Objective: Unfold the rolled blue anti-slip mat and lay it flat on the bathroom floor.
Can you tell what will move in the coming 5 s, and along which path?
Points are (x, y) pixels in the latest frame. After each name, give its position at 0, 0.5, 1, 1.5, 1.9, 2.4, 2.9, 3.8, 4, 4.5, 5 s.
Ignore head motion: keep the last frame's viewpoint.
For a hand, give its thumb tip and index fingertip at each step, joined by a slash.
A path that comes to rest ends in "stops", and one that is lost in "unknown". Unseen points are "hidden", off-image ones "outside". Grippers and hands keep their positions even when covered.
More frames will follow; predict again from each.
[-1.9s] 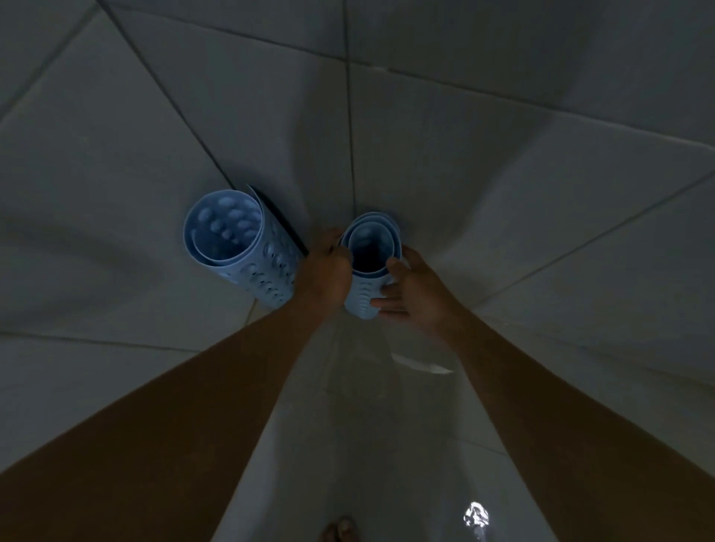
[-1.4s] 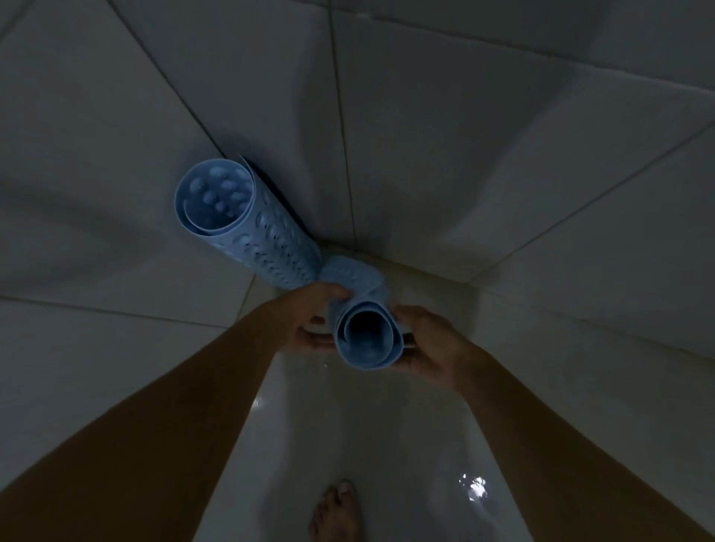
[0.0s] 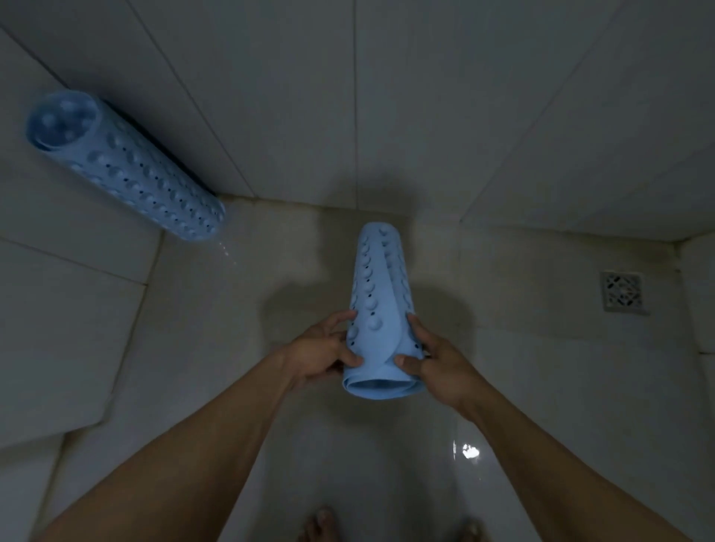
blue anti-slip bath mat: (381, 307) (396, 345) (394, 345) (390, 354) (387, 353) (383, 349) (389, 339) (371, 332) (370, 332) (370, 333) (377, 335)
left hand: (359, 372)/(359, 318) (381, 392)/(381, 365) (385, 322)/(367, 306) (382, 333)/(361, 303) (374, 357)/(358, 327) (381, 357)/(360, 327) (377, 348)/(355, 318) (358, 340)/(336, 313) (354, 338)/(332, 311) (355, 336)/(347, 313) (360, 335)/(352, 313)
right hand: (395, 360)/(404, 315) (407, 397)/(406, 374) (403, 342)/(403, 318) (396, 356)/(401, 331) (389, 366)/(402, 333) (389, 366)/(395, 338) (411, 357)/(411, 327) (379, 365)/(394, 322) (382, 363)/(396, 321) (395, 362)/(406, 321) (412, 364)/(422, 326)

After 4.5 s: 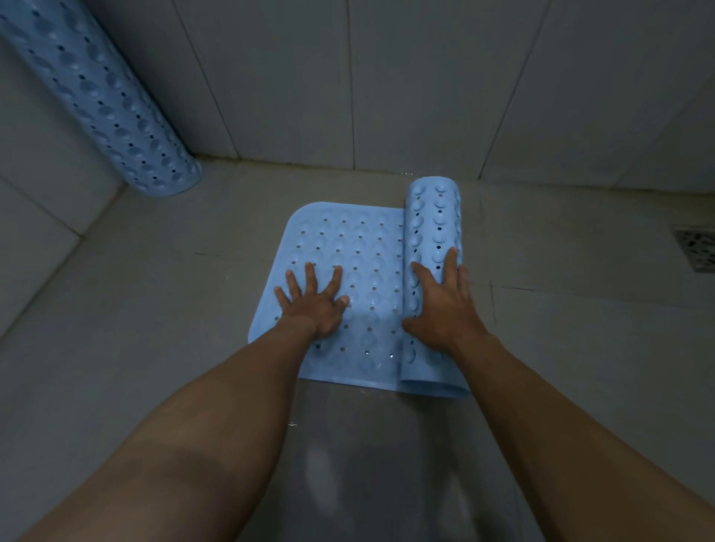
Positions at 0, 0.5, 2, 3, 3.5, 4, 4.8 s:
blue anti-slip bath mat: (366, 288) (376, 291) (420, 297) (435, 302) (447, 303) (468, 293) (468, 293)
left hand: (345, 295)/(335, 267) (352, 294)/(342, 268) (481, 322)/(454, 285) (551, 327)/(514, 282) (573, 342)/(532, 291) (569, 342)/(535, 292) (389, 271)/(360, 243)
right hand: (402, 321)/(417, 259) (429, 322)/(441, 264) (541, 336)/(554, 307) (582, 341)/(615, 315) (595, 358)/(621, 325) (592, 361)/(618, 330) (492, 299)/(518, 270)

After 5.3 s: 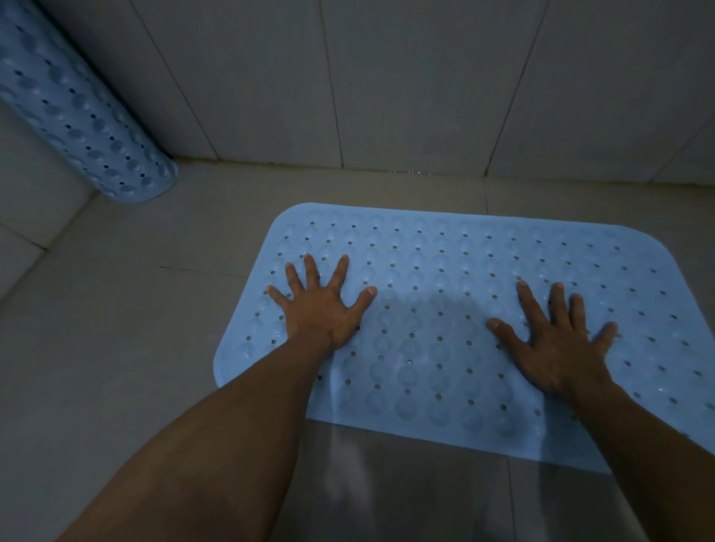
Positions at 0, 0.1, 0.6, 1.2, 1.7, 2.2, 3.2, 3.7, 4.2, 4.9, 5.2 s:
left hand: (373, 287)/(342, 254) (372, 286)/(341, 253) (368, 272)/(342, 246) (350, 236)/(332, 211) (350, 235)/(334, 206) (353, 234)/(342, 209) (526, 261)/(497, 226) (527, 263)/(494, 227) (500, 268)/(477, 234) (319, 338)/(301, 288) (320, 337)/(302, 287)
right hand: (495, 320)/(528, 283) (495, 318)/(528, 281) (483, 303)/(516, 270) (385, 238)/(397, 212) (389, 235)/(398, 211) (402, 237)/(411, 211) (570, 262)/(577, 233) (564, 263)/(575, 233) (537, 279)/(559, 250) (354, 336)/(387, 296) (354, 337)/(383, 300)

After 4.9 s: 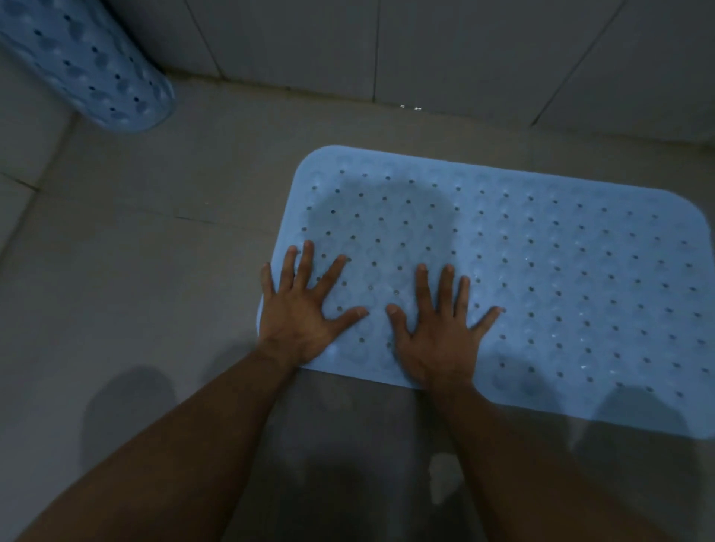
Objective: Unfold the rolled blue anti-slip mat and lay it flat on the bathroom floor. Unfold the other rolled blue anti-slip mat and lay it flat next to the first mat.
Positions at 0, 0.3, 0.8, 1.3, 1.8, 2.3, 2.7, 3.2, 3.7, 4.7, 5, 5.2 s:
blue anti-slip bath mat: (89, 61) (89, 61) (89, 61) (89, 61) (89, 61) (89, 61) (89, 61) (89, 61) (89, 61) outside (78, 0) (116, 23)
left hand: (361, 308)/(339, 253) (362, 306)/(339, 252) (378, 305)/(356, 250) (587, 330)/(555, 275) (584, 327)/(554, 274) (579, 325)/(555, 273) (579, 316)/(551, 263) (393, 177)/(380, 119) outside outside outside outside
right hand: (395, 306)/(429, 267) (394, 305)/(422, 269) (453, 308)/(462, 266) (628, 329)/(648, 290) (620, 330)/(650, 293) (623, 329)/(649, 293) (621, 325)/(654, 288) (511, 173)/(531, 115) outside outside outside outside

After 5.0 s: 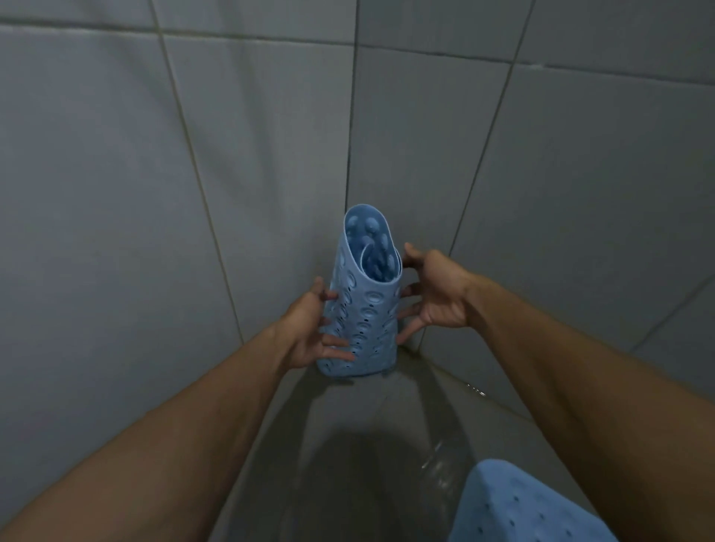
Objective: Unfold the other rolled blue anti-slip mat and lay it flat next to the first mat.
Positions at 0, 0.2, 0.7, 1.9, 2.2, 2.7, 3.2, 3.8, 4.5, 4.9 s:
blue anti-slip bath mat: (363, 296) (380, 316) (369, 419) (412, 383) (452, 412) outside outside outside outside outside
left hand: (324, 284)/(344, 300) (330, 298)/(355, 334) (357, 401)/(352, 415) (441, 414)/(447, 401) (542, 479)/(533, 456) outside unknown
right hand: (406, 254)/(387, 273) (407, 297)/(392, 317) (393, 406)/(382, 422) (475, 493)/(467, 399) outside/(560, 448) outside unknown

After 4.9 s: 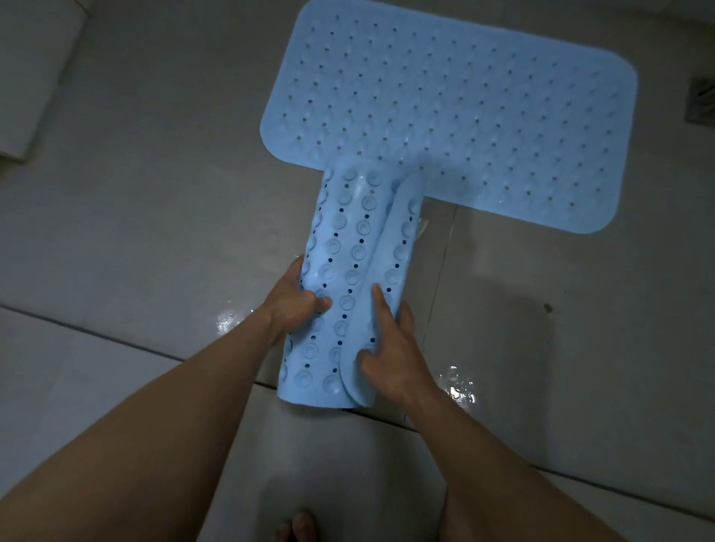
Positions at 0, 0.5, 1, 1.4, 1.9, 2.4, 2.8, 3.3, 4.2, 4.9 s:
blue anti-slip bath mat: (352, 285) (361, 292) (341, 290) (343, 293) (364, 301) (367, 304) (390, 316) (383, 312) (410, 320) (389, 310)
left hand: (334, 303)/(322, 259) (332, 289)/(297, 238) (291, 273)/(283, 226) (312, 264)/(269, 216) (292, 256)/(281, 222) (298, 287)/(281, 236) (310, 297)/(292, 241) (267, 281)/(259, 239) (259, 283)/(246, 229) (267, 283)/(261, 249)
right hand: (365, 348)/(378, 282) (367, 345)/(388, 286) (358, 297)/(378, 262) (333, 304)/(371, 259) (363, 312)/(390, 272) (367, 326)/(401, 287) (405, 340)/(440, 303) (341, 325)/(379, 280) (329, 318)/(352, 277) (382, 333)/(438, 290)

